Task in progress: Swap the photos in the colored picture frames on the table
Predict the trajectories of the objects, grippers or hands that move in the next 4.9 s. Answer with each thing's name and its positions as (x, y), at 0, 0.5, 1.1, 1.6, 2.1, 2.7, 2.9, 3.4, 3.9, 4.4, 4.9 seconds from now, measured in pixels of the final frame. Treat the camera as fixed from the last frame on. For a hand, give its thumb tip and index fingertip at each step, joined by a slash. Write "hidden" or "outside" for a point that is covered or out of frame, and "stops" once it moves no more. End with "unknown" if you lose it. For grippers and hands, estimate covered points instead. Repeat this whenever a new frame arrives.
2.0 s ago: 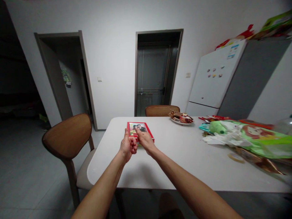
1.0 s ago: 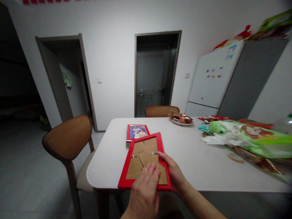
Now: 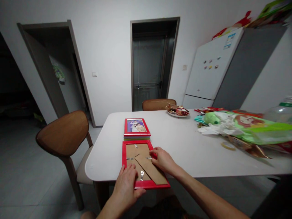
brown frame backing board: (141, 162) (141, 160) (140, 160) (136, 158) (138, 160) (136, 160) (136, 160) (138, 158) (119, 154) (108, 162) (100, 163)
photo of couple in red dress and dark suit: hidden hidden hidden hidden hidden hidden hidden hidden (144, 159) (142, 158) (138, 152)
left hand: (144, 192)/(140, 175) (142, 190)/(140, 176) (141, 189)/(139, 172) (139, 189)/(139, 174) (138, 189)/(134, 180) (140, 190)/(136, 179) (139, 190)/(136, 178) (140, 185)/(138, 169) (109, 156)/(105, 150) (99, 162)/(96, 154) (146, 169)/(151, 154)
right hand: (154, 158)/(150, 154) (150, 154)/(148, 153) (149, 152)/(149, 150) (139, 173)/(137, 173) (127, 156)/(127, 156) (134, 148)/(132, 147) (134, 149)/(132, 146) (142, 159)/(139, 151) (144, 150)/(143, 144) (155, 153)/(153, 143) (149, 149)/(151, 137)

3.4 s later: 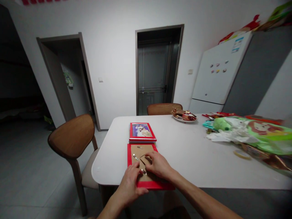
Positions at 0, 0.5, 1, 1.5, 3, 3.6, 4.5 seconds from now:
red picture frame: (146, 164) (148, 165) (148, 164) (148, 164) (153, 166) stops
brown frame backing board: (145, 162) (125, 158) (114, 166) (110, 165) stops
photo of couple in red dress and dark suit: hidden (149, 164) (148, 163) (144, 157) (128, 164) (129, 155) (152, 164)
left hand: (146, 191)/(143, 174) (115, 159)/(111, 154) (105, 165)/(102, 157) (152, 174)/(157, 159) (129, 185)/(134, 166) (122, 158)/(122, 151) (143, 185)/(145, 170)
right hand: (147, 165)/(144, 155) (150, 155)/(149, 149) (161, 159)/(159, 149) (155, 154)/(157, 142) (139, 161)/(138, 151) (141, 154)/(139, 151) (157, 153)/(156, 152)

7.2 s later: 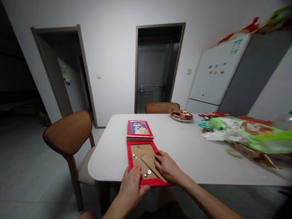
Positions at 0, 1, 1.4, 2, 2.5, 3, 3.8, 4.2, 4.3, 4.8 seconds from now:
red picture frame: (147, 162) (145, 162) (145, 162) (146, 167) (146, 167) (145, 167) (167, 147) (187, 151) (188, 152) (186, 153)
photo of couple in red dress and dark suit: hidden hidden hidden hidden hidden hidden (169, 146) (186, 150) (187, 151) (186, 153)
left hand: (148, 187)/(145, 175) (143, 189)/(141, 169) (143, 190)/(141, 171) (145, 197)/(144, 177) (151, 198)/(153, 181) (150, 197)/(152, 178) (166, 156)/(155, 144) (178, 169)/(176, 158) (179, 169)/(179, 160) (149, 153)/(148, 147)
right hand: (155, 160)/(154, 160) (137, 159)/(134, 159) (137, 155)/(135, 155) (143, 144)/(144, 148) (140, 147)/(142, 148) (146, 142)/(146, 145) (176, 152)/(176, 146) (196, 149)/(194, 145) (198, 149)/(195, 145) (159, 142)/(157, 136)

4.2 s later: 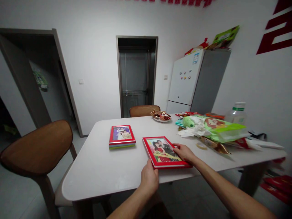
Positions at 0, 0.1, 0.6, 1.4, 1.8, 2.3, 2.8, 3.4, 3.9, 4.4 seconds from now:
red picture frame: (122, 134) (122, 134) (122, 134) (119, 155) (122, 170) (125, 174) stops
purple wedding photo with cream paper back: (122, 133) (122, 133) (122, 133) (121, 154) hidden hidden hidden hidden hidden hidden
left hand: (157, 171)/(155, 160) (157, 171)/(157, 161) (131, 159)/(129, 153) (115, 157)/(114, 151) (131, 195)/(138, 178) (124, 207)/(122, 185) (122, 207)/(119, 192) (122, 204)/(119, 184) (123, 205)/(122, 186) (123, 207)/(119, 182)
right hand: (172, 148)/(170, 144) (174, 148)/(172, 145) (140, 146)/(138, 140) (122, 152)/(122, 144) (133, 163)/(129, 156) (139, 169)/(136, 162) (133, 162)/(133, 163) (124, 186)/(122, 188) (112, 166)/(112, 168) (117, 162)/(117, 160)

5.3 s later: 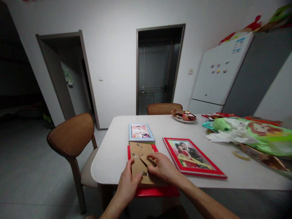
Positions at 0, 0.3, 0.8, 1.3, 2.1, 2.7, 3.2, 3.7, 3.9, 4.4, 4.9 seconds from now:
brown frame backing board: (144, 162) (127, 160) (116, 166) (108, 167) (108, 167) (108, 167) (108, 167) (108, 167) (108, 167) (116, 167) (118, 162)
purple wedding photo with cream paper back: hidden (150, 166) (150, 166) (145, 159) (128, 165) (126, 161) (140, 157) (151, 163) (151, 163) (149, 165) (151, 164)
left hand: (139, 173)/(135, 159) (120, 163)/(117, 156) (106, 167)/(105, 160) (155, 180)/(158, 161) (117, 178)/(114, 164) (126, 178)/(132, 161) (132, 160)/(131, 152) (142, 182)/(142, 167) (142, 182)/(144, 169) (111, 189)/(113, 167) (111, 175)/(113, 166)
right hand: (149, 166)/(146, 158) (154, 158)/(153, 151) (163, 161)/(161, 149) (156, 154)/(157, 143) (163, 160)/(162, 155) (135, 158)/(134, 145) (150, 156)/(144, 151) (158, 155)/(151, 151) (158, 153)/(153, 150) (146, 157)/(145, 153) (125, 177)/(122, 159)

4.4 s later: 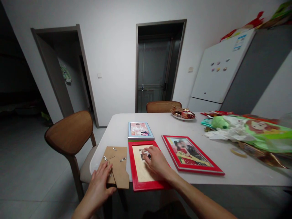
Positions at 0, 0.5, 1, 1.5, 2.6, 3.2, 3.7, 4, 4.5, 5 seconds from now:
brown frame backing board: (115, 165) (117, 160) (149, 164) (153, 161) (148, 163) (148, 163) (144, 163) (144, 163) (143, 164) (145, 165)
left hand: (110, 186)/(112, 165) (110, 172)/(112, 163) (154, 179)/(154, 166) (151, 177)/(152, 167) (148, 188)/(144, 175) (146, 188)/(143, 174) (147, 190)/(143, 177) (146, 191)/(142, 169) (147, 193)/(143, 175) (150, 198)/(145, 177)
right hand: (145, 155)/(144, 150) (124, 174)/(121, 157) (170, 172)/(162, 163) (164, 172)/(157, 167) (156, 158)/(157, 160) (149, 186)/(146, 181) (152, 171)/(145, 173) (139, 159)/(136, 160) (141, 150)/(140, 150) (143, 143)/(143, 147)

